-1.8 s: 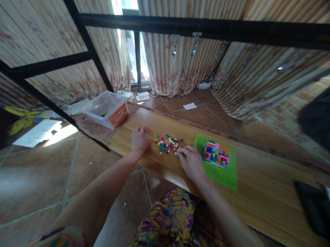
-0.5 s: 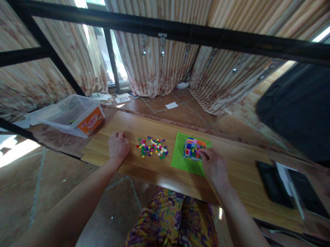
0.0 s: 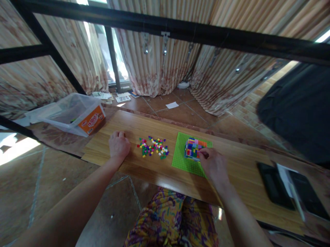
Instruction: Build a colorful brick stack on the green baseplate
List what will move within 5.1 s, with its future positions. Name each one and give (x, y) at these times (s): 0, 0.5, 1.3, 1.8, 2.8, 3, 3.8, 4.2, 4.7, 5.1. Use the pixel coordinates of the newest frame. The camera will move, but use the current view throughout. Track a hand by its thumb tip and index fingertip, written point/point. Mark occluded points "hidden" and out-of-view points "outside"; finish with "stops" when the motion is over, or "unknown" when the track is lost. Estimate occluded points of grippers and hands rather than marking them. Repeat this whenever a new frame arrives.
small red brick: hidden hidden hidden (168, 158) (204, 156) (205, 156) (202, 154) (201, 152) (202, 152) hidden
right hand: (201, 152)/(199, 154) (201, 151)/(200, 153) (203, 159)/(199, 156) (171, 162)/(168, 160) (207, 159)/(205, 158) (207, 156)/(206, 156) (204, 155)/(202, 154) (206, 161)/(201, 153) (207, 161)/(202, 152) (177, 164)/(172, 161)

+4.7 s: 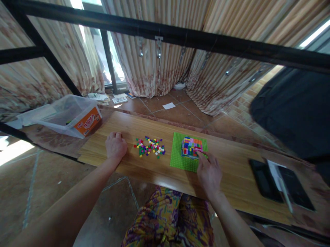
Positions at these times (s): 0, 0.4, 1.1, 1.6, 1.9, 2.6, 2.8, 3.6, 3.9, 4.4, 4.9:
small green brick: (158, 156) (158, 156) (161, 159) (202, 154) (200, 153) (198, 153) (199, 153) (199, 150) (199, 150) hidden hidden
right hand: (202, 160)/(197, 151) (173, 163)/(168, 160) (162, 162)/(160, 163) (203, 156)/(201, 154) (200, 154)/(198, 154) (200, 155)/(197, 153) (201, 154)/(198, 153) (200, 149)/(200, 149) (198, 149)/(199, 148) (215, 151)/(212, 151) (164, 156)/(162, 154)

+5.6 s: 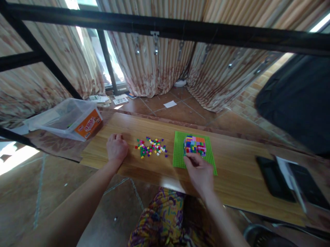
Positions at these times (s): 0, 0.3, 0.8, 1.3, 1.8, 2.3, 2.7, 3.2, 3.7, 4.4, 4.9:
small dark green brick: (184, 156) (206, 154) (203, 152) (204, 149) (204, 148) (203, 148) (202, 149) hidden hidden hidden hidden
right hand: (185, 157)/(184, 156) (207, 155)/(206, 154) (205, 153)/(202, 151) (205, 149)/(204, 149) (205, 149)/(203, 148) (205, 148)/(202, 147) (203, 149)/(201, 148) (190, 157)/(187, 155) (154, 153)/(154, 153) (155, 152)/(154, 154) (168, 150)/(163, 149)

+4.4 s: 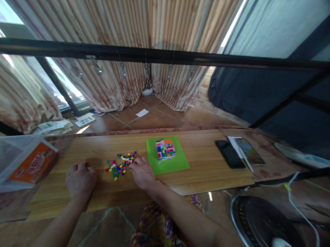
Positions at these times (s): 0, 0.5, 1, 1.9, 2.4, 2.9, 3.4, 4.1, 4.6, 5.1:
small colored brick: hidden hidden hidden hidden hidden hidden (148, 169) (176, 155) (179, 152) (177, 152)
right hand: (131, 168)/(131, 170) (144, 162)/(138, 162) (136, 161)/(134, 161) (135, 163)/(131, 165) (140, 161)/(136, 162) (129, 170)/(130, 171) (149, 170)/(148, 170) (176, 155)/(178, 154) (180, 154)/(177, 152) (178, 152)/(177, 152)

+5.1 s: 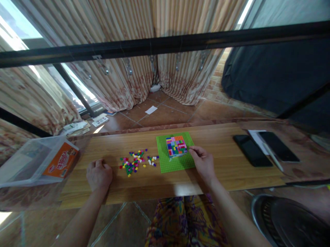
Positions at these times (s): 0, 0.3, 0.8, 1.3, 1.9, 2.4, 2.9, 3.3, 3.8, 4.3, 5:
small purple brick: (155, 165) (155, 165) (155, 165) (155, 165) (155, 165) (154, 166) (190, 149) (187, 149) (186, 150) (185, 149) hidden
right hand: (189, 149)/(188, 149) (187, 149)/(186, 148) (186, 148)/(186, 146) (186, 147)/(189, 147) (161, 168)/(160, 167) (157, 166)/(155, 168) (192, 152)/(189, 150) (187, 150)/(186, 147) (187, 150)/(186, 150) (187, 149)/(185, 150) (187, 146)/(184, 139)

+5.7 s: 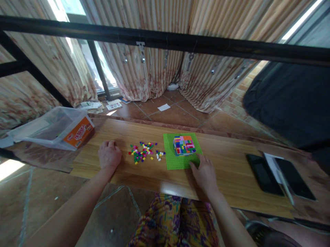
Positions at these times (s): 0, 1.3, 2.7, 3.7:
right hand: (192, 161)/(195, 154) (168, 158)/(165, 161) (202, 156)/(201, 157) (213, 159)/(211, 158)

